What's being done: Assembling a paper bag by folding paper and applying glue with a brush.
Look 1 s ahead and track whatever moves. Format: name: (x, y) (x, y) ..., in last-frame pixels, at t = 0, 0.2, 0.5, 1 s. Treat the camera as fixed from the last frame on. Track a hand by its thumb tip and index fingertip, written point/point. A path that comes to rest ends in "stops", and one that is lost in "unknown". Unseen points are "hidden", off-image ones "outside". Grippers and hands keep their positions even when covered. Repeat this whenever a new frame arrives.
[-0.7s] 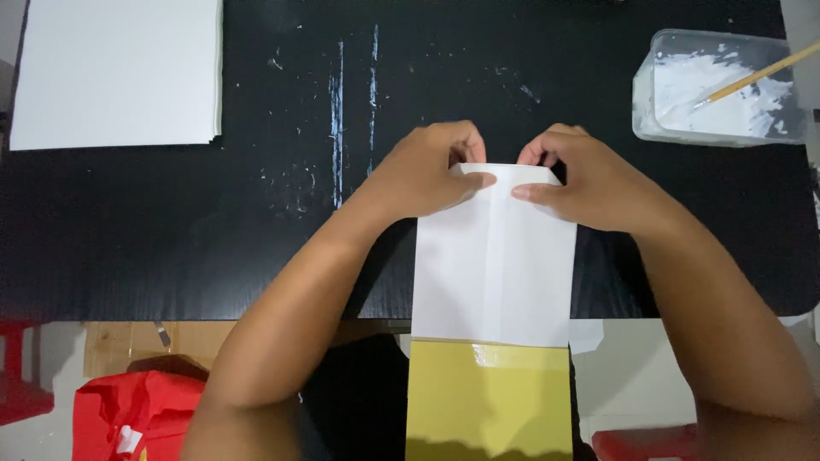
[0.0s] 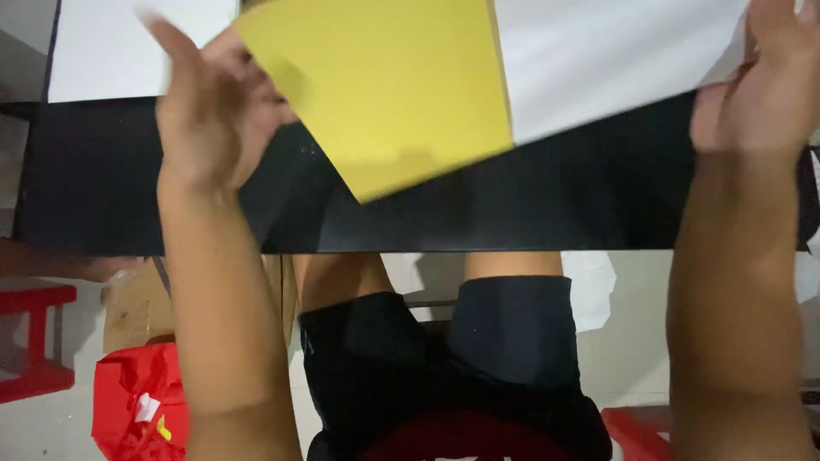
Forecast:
white paper bag with yellow cardboard insert: (497, 70) (435, 94) (408, 121) (413, 142)
left hand: (212, 47)/(307, 18) (289, 133)/(276, 90) (253, 180)/(242, 198) (251, 211)/(249, 203)
right hand: outside (700, 11)/outside (731, 50)/(737, 59) (715, 95)/(709, 118)

